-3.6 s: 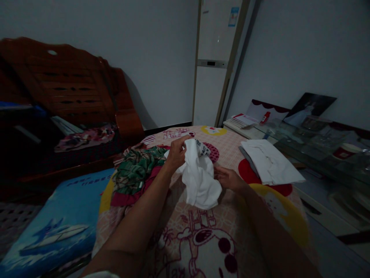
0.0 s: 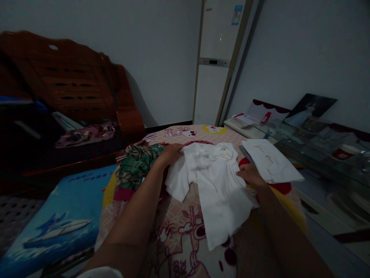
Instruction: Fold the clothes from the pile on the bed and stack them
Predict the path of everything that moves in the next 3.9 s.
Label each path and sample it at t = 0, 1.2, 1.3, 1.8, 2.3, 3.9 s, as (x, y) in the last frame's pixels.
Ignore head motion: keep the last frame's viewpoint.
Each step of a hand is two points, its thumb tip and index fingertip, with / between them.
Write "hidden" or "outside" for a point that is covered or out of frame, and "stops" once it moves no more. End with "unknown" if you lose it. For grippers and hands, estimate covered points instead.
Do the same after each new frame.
white short-sleeved shirt: (214, 179) (209, 174) (209, 174) (210, 183) (213, 199) (204, 193)
left hand: (180, 154)/(182, 153) (202, 219)/(207, 200) (200, 217)/(208, 200) (170, 195)/(177, 200) (174, 227)/(175, 224) (175, 145)/(171, 138)
right hand: (237, 172)/(241, 174) (246, 173)/(244, 175) (245, 173)/(244, 175) (262, 178)/(262, 181) (270, 188)/(270, 190) (228, 155)/(223, 149)

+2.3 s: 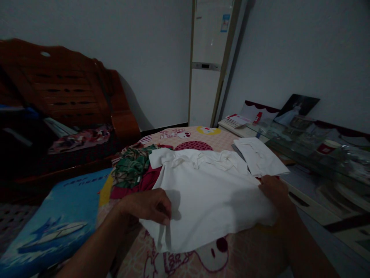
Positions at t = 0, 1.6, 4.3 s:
white short-sleeved shirt: (207, 195) (199, 190) (199, 191)
left hand: (169, 220)/(170, 219) (170, 146)/(166, 139) (157, 149)/(157, 149)
right hand: (260, 182)/(261, 184) (221, 153)/(217, 148) (214, 217)/(216, 222)

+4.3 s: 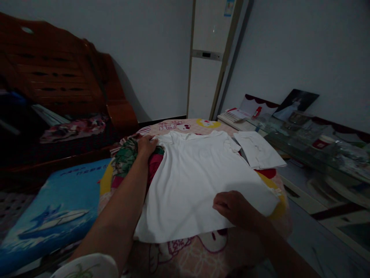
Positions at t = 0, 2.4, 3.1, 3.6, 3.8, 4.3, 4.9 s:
white short-sleeved shirt: (199, 181) (218, 176) stops
left hand: (156, 140)/(156, 140) (197, 141)/(198, 141) (201, 162)/(198, 153) (201, 161)/(198, 151) stops
right hand: (215, 205)/(216, 210) (214, 204)/(206, 204) (215, 222)/(212, 224) (206, 199)/(206, 204) (202, 183)/(199, 184) (202, 182)/(197, 179) (203, 181)/(198, 179)

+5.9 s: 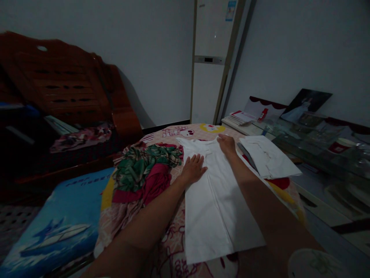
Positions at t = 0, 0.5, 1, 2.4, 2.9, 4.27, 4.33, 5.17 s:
white short-sleeved shirt: (216, 193) (216, 193) (219, 195) (216, 195) (213, 194) (216, 200) stops
right hand: (217, 138)/(216, 135) (206, 148)/(203, 146) (252, 200)/(251, 193) (252, 215)/(253, 218) (248, 225)/(244, 224) unknown

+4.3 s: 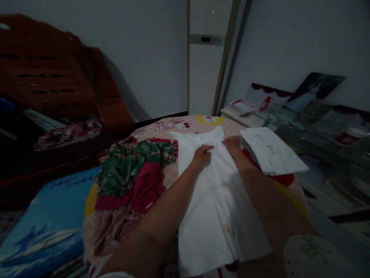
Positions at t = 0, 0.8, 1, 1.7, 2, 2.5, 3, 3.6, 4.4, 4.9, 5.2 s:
white short-sleeved shirt: (214, 198) (215, 198) (215, 198) (214, 196) (212, 194) (211, 191) (211, 192) (212, 193) (213, 190) (212, 185) (211, 175)
left hand: (209, 154)/(213, 147) (208, 153)/(214, 147) (208, 153)/(215, 146) (199, 137)/(202, 133) (207, 155)/(209, 147) (206, 176)/(205, 164) (206, 176)/(206, 164) (209, 185)/(209, 171) (209, 255)/(221, 239) unknown
right hand: (223, 141)/(223, 144) (224, 145)/(225, 145) (226, 144)/(226, 144) (223, 171)/(223, 161) (228, 193)/(226, 179) (240, 220)/(237, 225) (240, 229)/(235, 230) (255, 227)/(249, 220) (257, 250)/(238, 236) (268, 225)/(258, 220) (257, 191)/(251, 184)

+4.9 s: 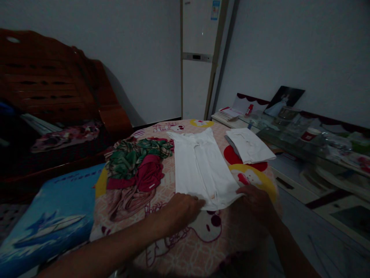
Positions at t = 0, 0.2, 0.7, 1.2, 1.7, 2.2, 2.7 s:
white short-sleeved shirt: (202, 171) (200, 161) (198, 156) (196, 154) (202, 177) (206, 191) (207, 191)
right hand: (244, 196)/(237, 193) (235, 170)/(232, 167) (218, 153)/(218, 149) (225, 174)/(217, 171) (237, 195)/(229, 198) (203, 155)/(203, 152) (230, 148)/(230, 143)

